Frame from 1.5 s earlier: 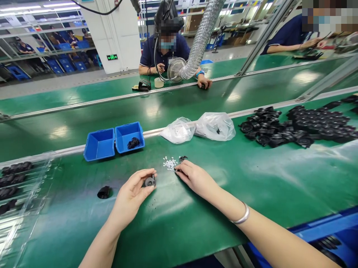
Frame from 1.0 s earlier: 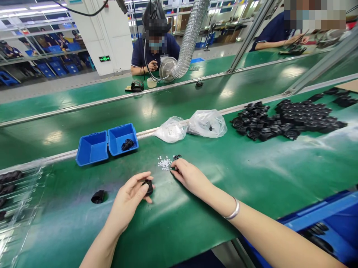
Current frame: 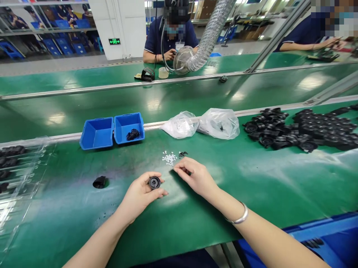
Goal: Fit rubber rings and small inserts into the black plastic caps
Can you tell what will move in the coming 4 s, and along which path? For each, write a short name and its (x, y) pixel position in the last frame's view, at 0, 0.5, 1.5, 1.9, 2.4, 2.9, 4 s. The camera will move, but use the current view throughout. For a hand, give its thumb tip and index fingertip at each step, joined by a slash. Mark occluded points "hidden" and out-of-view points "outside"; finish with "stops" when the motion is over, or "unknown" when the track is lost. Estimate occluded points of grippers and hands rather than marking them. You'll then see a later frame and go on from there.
black plastic cap: (154, 182) (159, 185) (161, 187) (162, 187) (161, 188) (159, 187) (156, 185)
left hand: (165, 188)/(162, 176) (160, 193)/(165, 176) (165, 195)/(170, 179) (170, 193)/(166, 178) (169, 193)/(166, 179) (165, 195)/(168, 180) (162, 192)/(162, 177)
right hand: (176, 169)/(175, 172) (164, 191)/(160, 191) (167, 188)/(163, 191) (191, 156)/(190, 160) (189, 155)/(188, 158) (163, 187)/(161, 189) (165, 196)/(153, 184)

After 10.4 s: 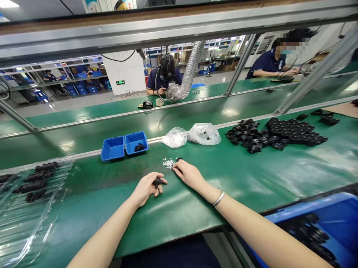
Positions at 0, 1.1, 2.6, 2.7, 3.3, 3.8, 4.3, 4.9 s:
left hand: (157, 174)/(163, 176) (153, 171)/(159, 172) (159, 191)/(164, 179) (159, 191)/(164, 178) (165, 189)/(165, 178) stops
right hand: (174, 168)/(173, 169) (174, 167)/(174, 170) (160, 187)/(156, 186) (161, 187)/(156, 186) (175, 165)/(175, 167) (172, 167)/(173, 170) (163, 186)/(159, 185) (168, 194)/(157, 184)

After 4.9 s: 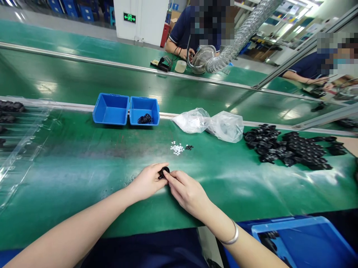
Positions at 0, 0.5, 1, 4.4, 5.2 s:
left hand: (168, 180)/(171, 165) (167, 180)/(170, 166) (167, 180)/(170, 165) outside/(321, 265) (252, 261)/(261, 240)
right hand: (173, 185)/(164, 172) (172, 186)/(165, 172) (175, 189)/(164, 175) outside outside

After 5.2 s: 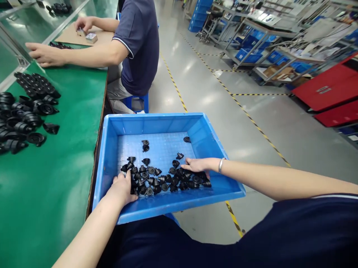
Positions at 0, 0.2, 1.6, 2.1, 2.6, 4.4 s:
bunch of black plastic caps: (165, 181) (165, 184) (141, 195) (136, 197) (133, 200) hidden
left hand: (135, 197)/(128, 171) (134, 200)/(126, 177) (138, 211)/(123, 180) (142, 211)/(127, 176) (142, 204)/(127, 172) unknown

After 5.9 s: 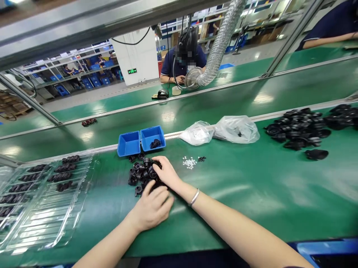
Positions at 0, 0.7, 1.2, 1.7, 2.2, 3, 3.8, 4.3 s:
left hand: (165, 205)/(174, 198) (159, 193)/(167, 189) (183, 193)/(186, 192) (173, 185)/(181, 186) (174, 190)/(179, 185) (176, 197)/(179, 184) (180, 194)/(179, 182) (178, 197)/(180, 186)
right hand: (155, 165)/(151, 161) (158, 157)/(154, 154) (178, 198)/(168, 197) (194, 169)/(193, 171) (193, 169)/(192, 172) (178, 190)/(176, 192) (202, 164)/(201, 168) (199, 162)/(199, 164)

